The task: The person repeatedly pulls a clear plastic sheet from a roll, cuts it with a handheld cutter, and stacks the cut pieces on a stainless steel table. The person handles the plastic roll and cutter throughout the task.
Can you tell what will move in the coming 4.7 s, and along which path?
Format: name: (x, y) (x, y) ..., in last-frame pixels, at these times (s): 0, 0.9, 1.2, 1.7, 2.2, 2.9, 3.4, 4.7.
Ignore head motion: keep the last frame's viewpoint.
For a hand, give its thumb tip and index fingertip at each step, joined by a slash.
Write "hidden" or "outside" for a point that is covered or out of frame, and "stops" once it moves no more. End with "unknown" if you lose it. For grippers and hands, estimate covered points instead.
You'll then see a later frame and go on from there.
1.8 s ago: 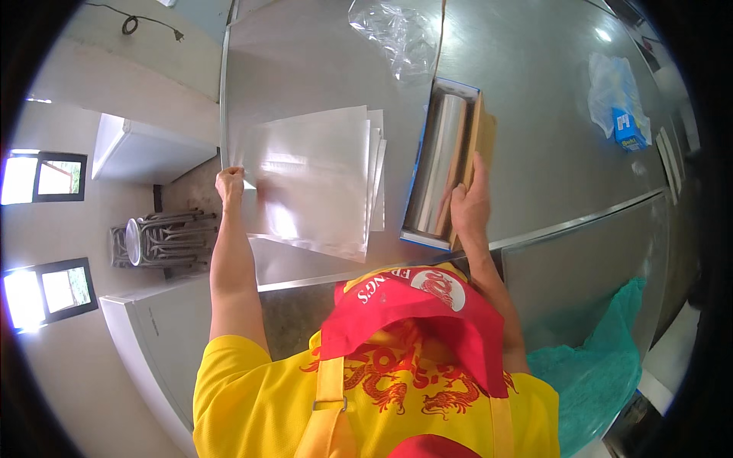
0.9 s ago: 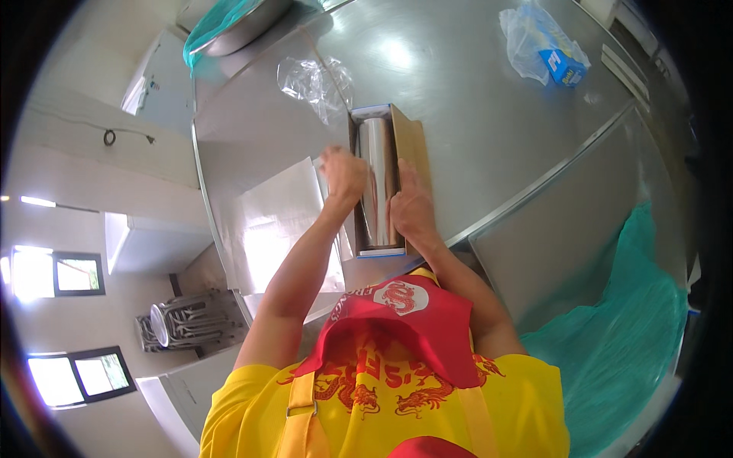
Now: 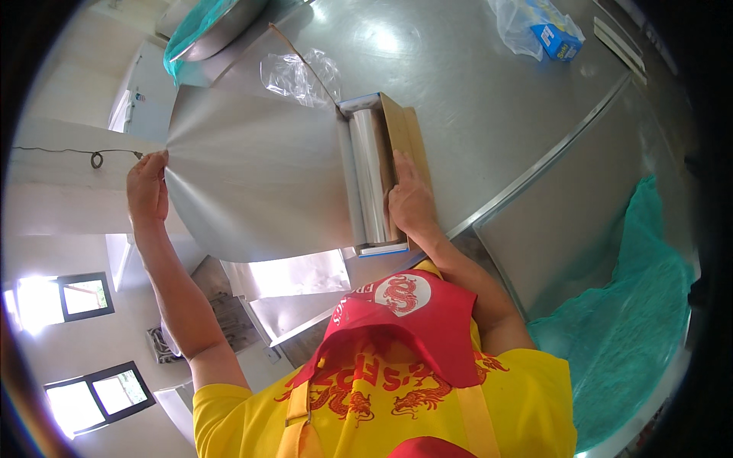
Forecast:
silver foil sheet: (258, 174) (290, 242) (275, 240) (275, 240) (275, 240) (275, 240) hidden hidden
silver foil sheet: hidden hidden hidden hidden (273, 175) (278, 199) (293, 236) (291, 278)
left hand: (162, 151)/(166, 154) (231, 250)/(229, 250) (322, 200)/(318, 190) (350, 166)/(344, 163) (199, 149)/(205, 152) (208, 210)/(212, 215) (237, 254)/(237, 255) (324, 159)/(322, 158)

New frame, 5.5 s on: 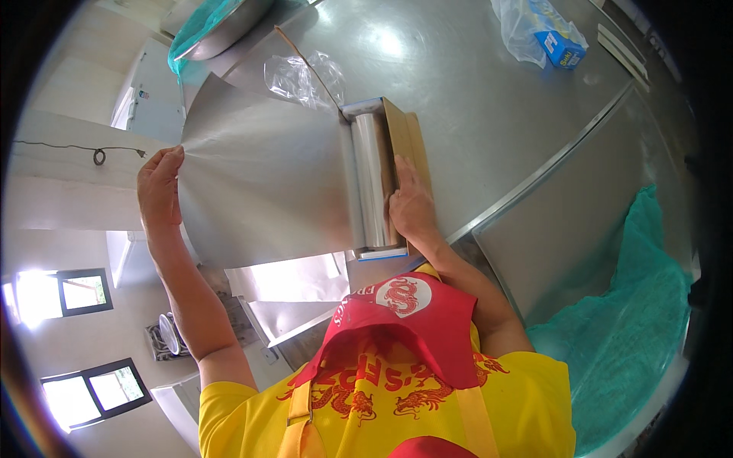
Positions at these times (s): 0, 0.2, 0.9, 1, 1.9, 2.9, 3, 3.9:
silver foil sheet: (266, 177) (265, 184) (253, 172) (251, 170) (289, 238) (273, 229) stops
silver foil sheet: hidden hidden hidden hidden hidden hidden (352, 193) (257, 176)
left hand: (178, 148)/(183, 151) (177, 164)/(182, 163) (177, 140)/(186, 142) (172, 144)/(180, 146) (235, 258)/(235, 259) (358, 161)/(352, 160) (342, 158)/(338, 158) (162, 147)/(168, 151)

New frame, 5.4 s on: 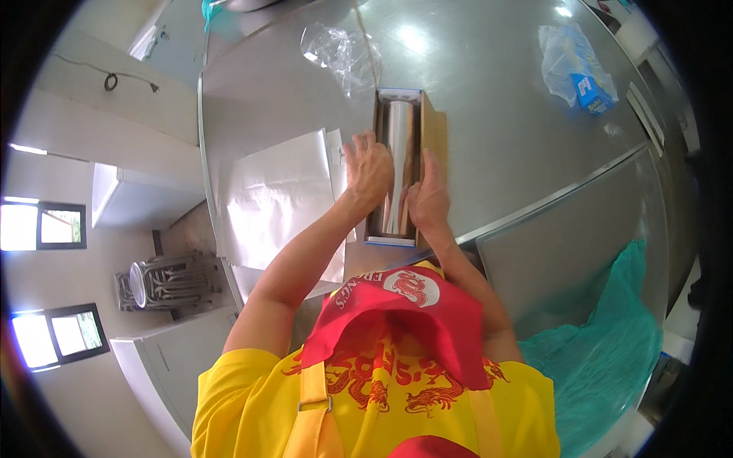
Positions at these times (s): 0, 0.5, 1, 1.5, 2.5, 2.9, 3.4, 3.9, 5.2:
silver foil sheet: hidden (352, 152) (289, 135) (290, 166) (278, 205) (278, 205) (278, 205) (278, 205) hidden
silver foil sheet: hidden hidden hidden hidden hidden hidden (320, 145) (277, 137) (278, 208)
left hand: (388, 159)/(376, 153) (324, 116)/(322, 118) (204, 71)/(208, 73) (215, 158)/(214, 166) (337, 178)/(336, 163) (382, 156)/(373, 153) (257, 93)/(262, 98) (175, 91)/(182, 98) (383, 174)/(375, 160)

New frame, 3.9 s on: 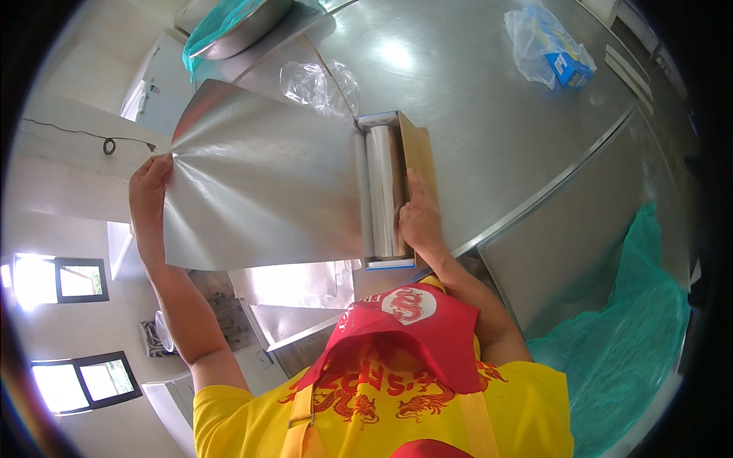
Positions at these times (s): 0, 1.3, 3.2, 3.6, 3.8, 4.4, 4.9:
silver foil sheet: (266, 183) (281, 248) hidden hidden hidden hidden hidden
silver foil sheet: hidden hidden hidden hidden hidden (346, 186) (277, 184)
left hand: (166, 156)/(174, 161) (373, 200)/(364, 187) (244, 256)/(242, 258) (279, 224)/(273, 219) (370, 195)/(362, 185) (318, 160)/(316, 161) (191, 145)/(198, 149)

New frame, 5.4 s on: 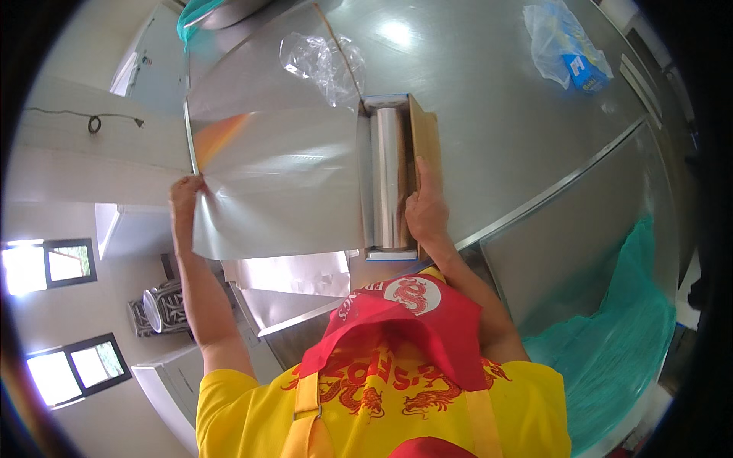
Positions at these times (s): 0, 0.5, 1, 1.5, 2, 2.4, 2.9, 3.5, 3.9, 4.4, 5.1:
silver foil sheet: (278, 185) (286, 224) (293, 274) (293, 274) (293, 274) (293, 274) (293, 274) (293, 274) hidden hidden hidden
silver foil sheet: hidden hidden hidden (362, 183) (293, 166) (274, 169) (266, 169) (290, 192) (288, 221) stops
left hand: (201, 179)/(204, 186) (227, 236)/(226, 238) (365, 188)/(361, 174) (348, 153)/(345, 151) (219, 130)/(225, 134) (174, 143)/(181, 144) (166, 145)/(174, 145) (208, 193)/(211, 192) (230, 236)/(229, 239) (344, 191)/(339, 176) (367, 167)/(355, 161)

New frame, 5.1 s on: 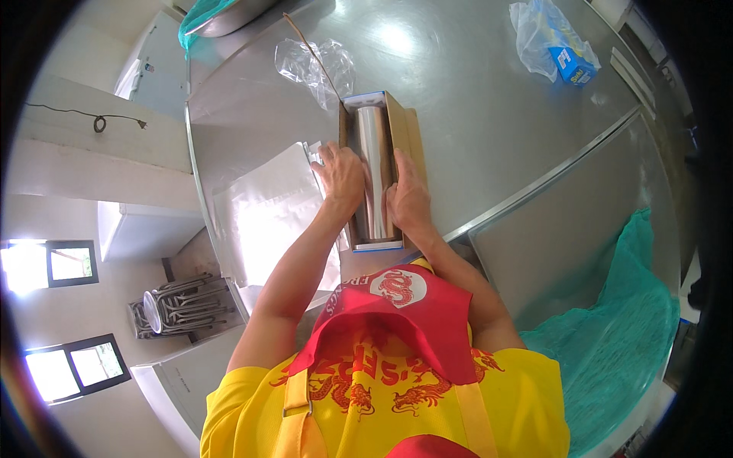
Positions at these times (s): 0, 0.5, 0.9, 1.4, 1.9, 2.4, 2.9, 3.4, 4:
silver foil sheet: hidden hidden (339, 161) (274, 156) (259, 161) (273, 202) (270, 217) stops
left hand: (358, 165)/(346, 160) (356, 159)/(345, 155) (301, 131)/(300, 136) (186, 122)/(189, 126) (175, 137)/(178, 138) (224, 217)/(225, 219) (229, 223)/(222, 219) (360, 171)/(349, 166) (223, 133)/(229, 137)

